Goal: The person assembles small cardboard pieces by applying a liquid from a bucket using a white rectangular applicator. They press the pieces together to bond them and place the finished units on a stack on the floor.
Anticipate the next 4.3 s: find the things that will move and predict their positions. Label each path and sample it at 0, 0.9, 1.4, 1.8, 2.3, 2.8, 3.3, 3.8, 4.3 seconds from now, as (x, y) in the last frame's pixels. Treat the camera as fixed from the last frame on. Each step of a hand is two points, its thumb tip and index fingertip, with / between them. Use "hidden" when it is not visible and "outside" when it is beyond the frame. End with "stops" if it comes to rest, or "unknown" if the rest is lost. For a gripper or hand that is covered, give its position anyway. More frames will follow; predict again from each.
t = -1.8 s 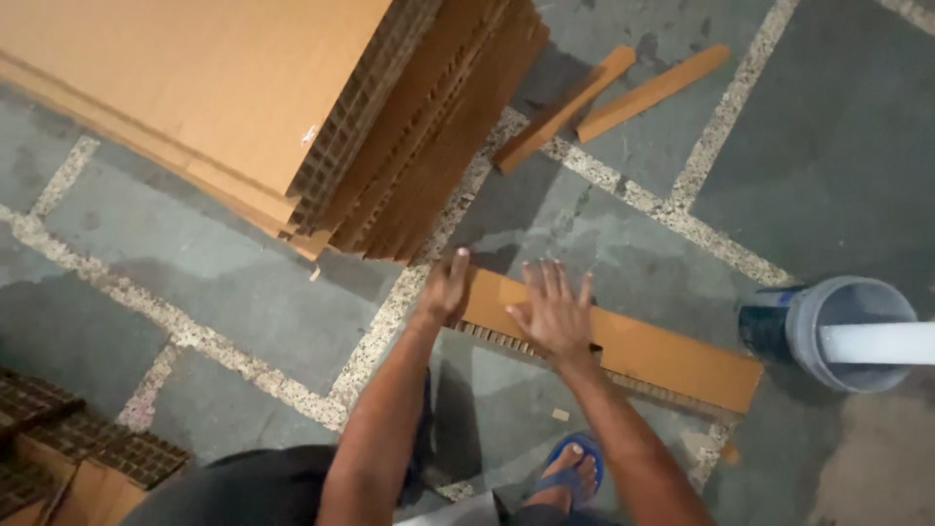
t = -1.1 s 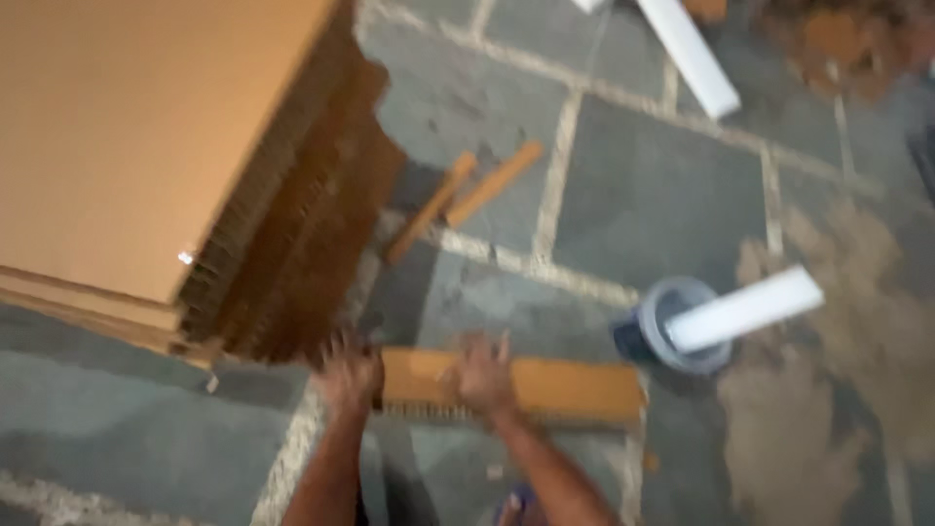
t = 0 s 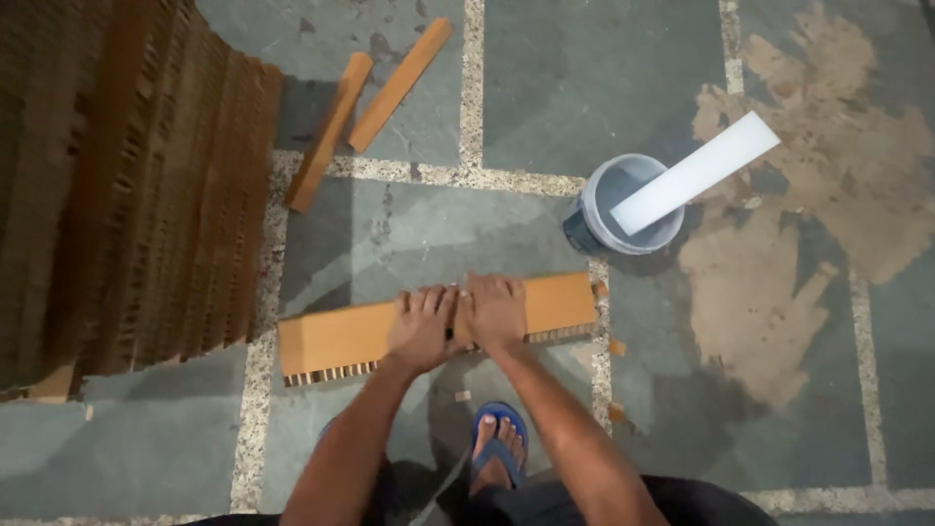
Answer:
left hand: (469, 345)/(450, 286) (459, 353)/(447, 296) (455, 344)/(450, 299) (459, 354)/(444, 291) (464, 343)/(452, 279) (400, 320)/(358, 283) (464, 313)/(438, 279) (356, 310)/(322, 283) (383, 309)/(369, 286)
right hand: (465, 293)/(471, 274) (497, 308)/(509, 276) (434, 326)/(449, 293) (553, 293)/(571, 262) (454, 314)/(459, 303) (448, 318)/(446, 304) (443, 309)/(443, 292) (406, 324)/(411, 296) (390, 317)/(395, 295)

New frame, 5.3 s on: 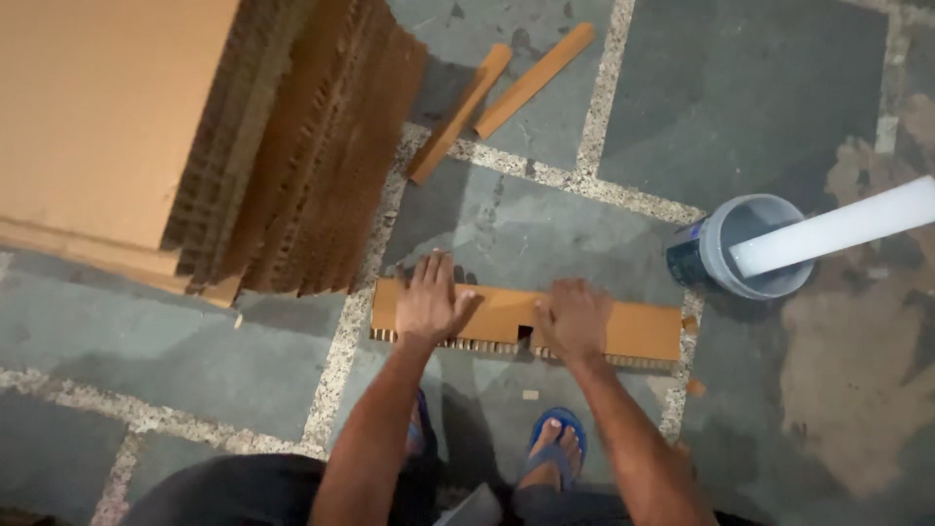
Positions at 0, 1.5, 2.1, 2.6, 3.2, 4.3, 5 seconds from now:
long notched honeycomb cardboard block: (526, 323) (519, 314) (523, 314) (524, 319) (522, 311) (509, 297) (519, 298)
left hand: (474, 289)/(444, 252) (510, 295)/(487, 271) (470, 280)/(432, 253) (564, 313)/(535, 267) (379, 282)/(340, 265) (356, 281)/(330, 266) (489, 311)/(496, 263)
right hand: (534, 305)/(548, 287) (529, 291)/(543, 272) (585, 293)/(600, 273) (614, 292)/(627, 279) (660, 292)/(684, 287) (675, 297)/(678, 299) (525, 333)/(544, 272)

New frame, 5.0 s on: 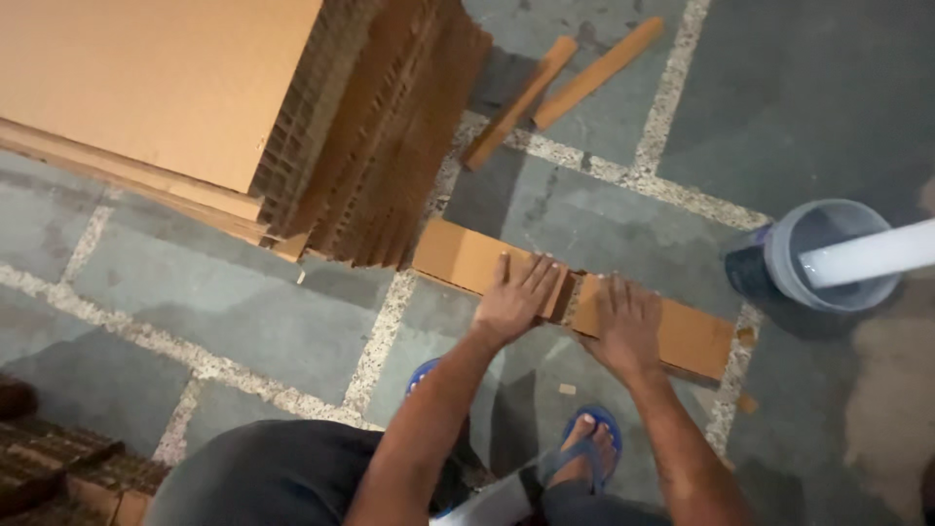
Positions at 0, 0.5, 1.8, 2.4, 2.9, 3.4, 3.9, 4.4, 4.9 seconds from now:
long notched honeycomb cardboard block: (571, 300) (571, 284) (575, 265) (575, 265) (571, 259) (572, 257) (566, 253) stops
white rectangular foam applicator: (885, 253) (885, 253) outside (928, 239) outside outside (868, 227) (767, 201) (666, 251)
left hand: (540, 308)/(555, 260) (518, 298)/(528, 255) (646, 255)/(668, 177) (678, 210)/(712, 147) (579, 298)/(621, 250) (576, 291)/(602, 256) (565, 301)/(601, 250) (561, 295)/(602, 251) (558, 299)/(560, 226)
right hand: (574, 335)/(602, 275) (615, 315)/(615, 268) (894, 263)/outside (854, 268)/(922, 256) (881, 267)/(905, 271) (899, 267)/(874, 268) (837, 235)/(808, 233) (708, 222)/(732, 211) (625, 274)/(632, 251)

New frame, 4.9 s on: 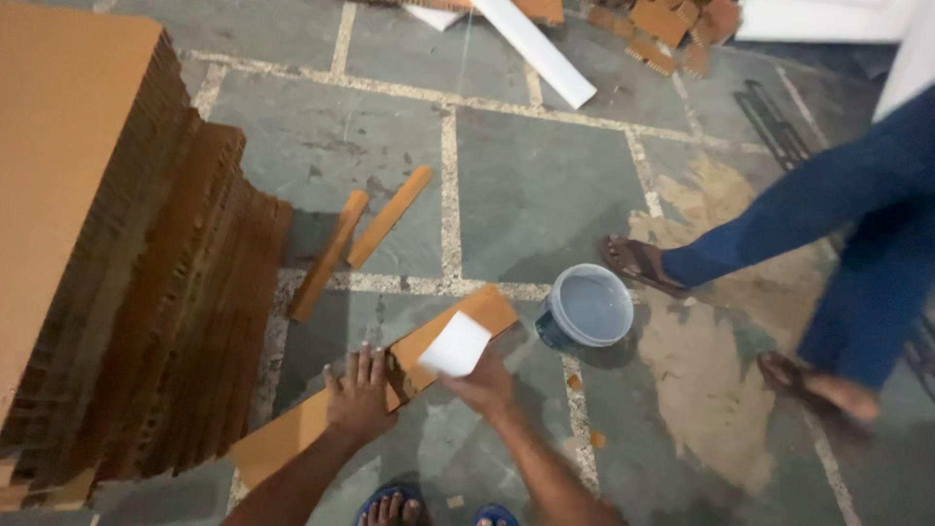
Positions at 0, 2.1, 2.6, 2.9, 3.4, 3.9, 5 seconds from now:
long notched honeycomb cardboard block: (389, 376) hidden hidden hidden (394, 348) (402, 379) (403, 381)
white rectangular foam applicator: (456, 345) hidden hidden hidden (497, 323) (555, 282) (492, 286)

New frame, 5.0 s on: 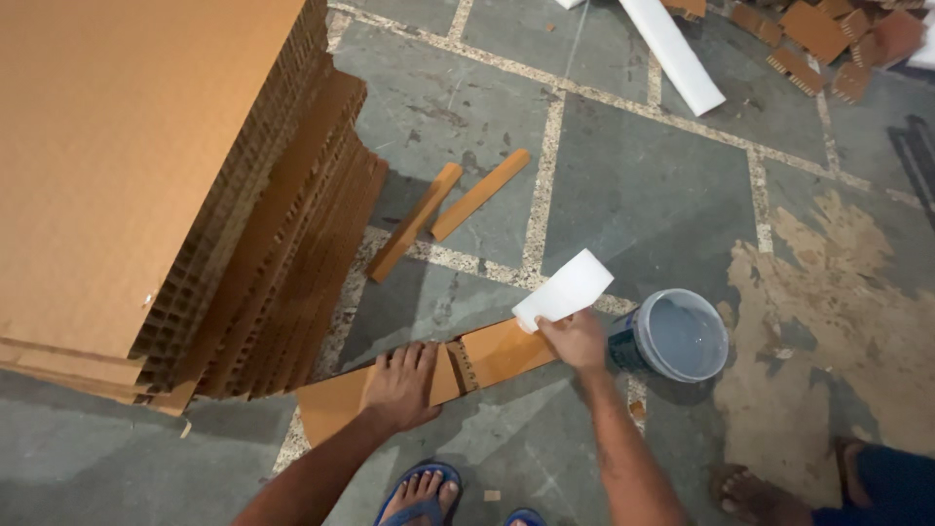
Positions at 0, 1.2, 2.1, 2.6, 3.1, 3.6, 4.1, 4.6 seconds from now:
white rectangular foam applicator: (564, 291) (570, 311) (572, 370) (618, 337) (561, 358) (636, 305) (593, 305) (634, 326)
right hand: (538, 319)/(553, 306) (537, 340)/(543, 318) (549, 373)/(561, 354) (584, 362)/(602, 346) (528, 383)/(541, 363) (598, 324)/(626, 317) (566, 334)/(573, 320) (593, 346)/(608, 331)

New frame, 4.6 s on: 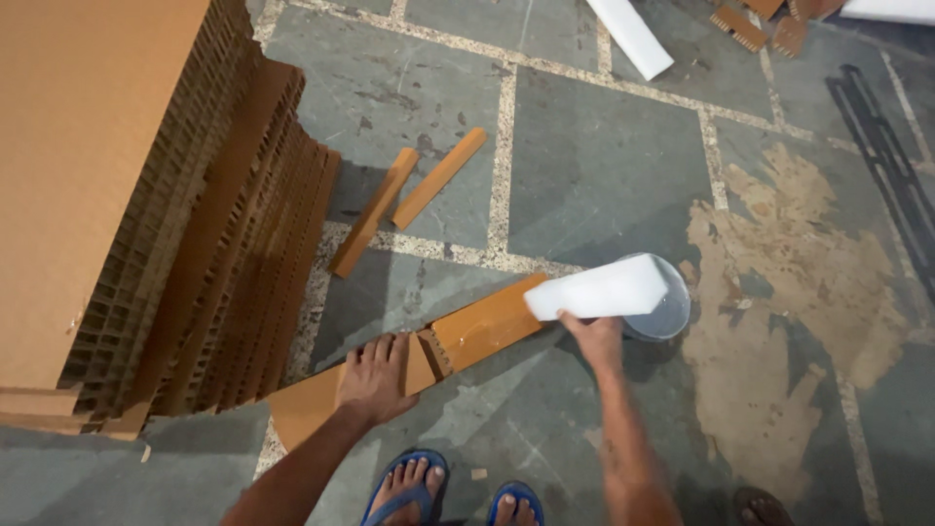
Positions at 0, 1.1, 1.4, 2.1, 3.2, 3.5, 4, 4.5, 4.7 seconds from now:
white rectangular foam applicator: (598, 289) (539, 325) (576, 270) (494, 349) (484, 373) (582, 337) (587, 298) (514, 336) (523, 310)
left hand: (414, 399)/(399, 332) (414, 400)/(399, 332) (414, 398)/(397, 330) (410, 401)/(396, 332) (410, 400)/(394, 333) (413, 403)/(397, 333) (411, 402)/(397, 333) (373, 438)/(360, 355) (338, 441)/(317, 360)
right hand: (560, 314)/(574, 298) (505, 353)/(520, 332) (543, 297)/(561, 279) (483, 378)/(485, 346) (474, 401)/(479, 372) (543, 362)/(552, 344) (550, 327)/(565, 309) (483, 371)/(491, 348) (490, 343)/(501, 322)

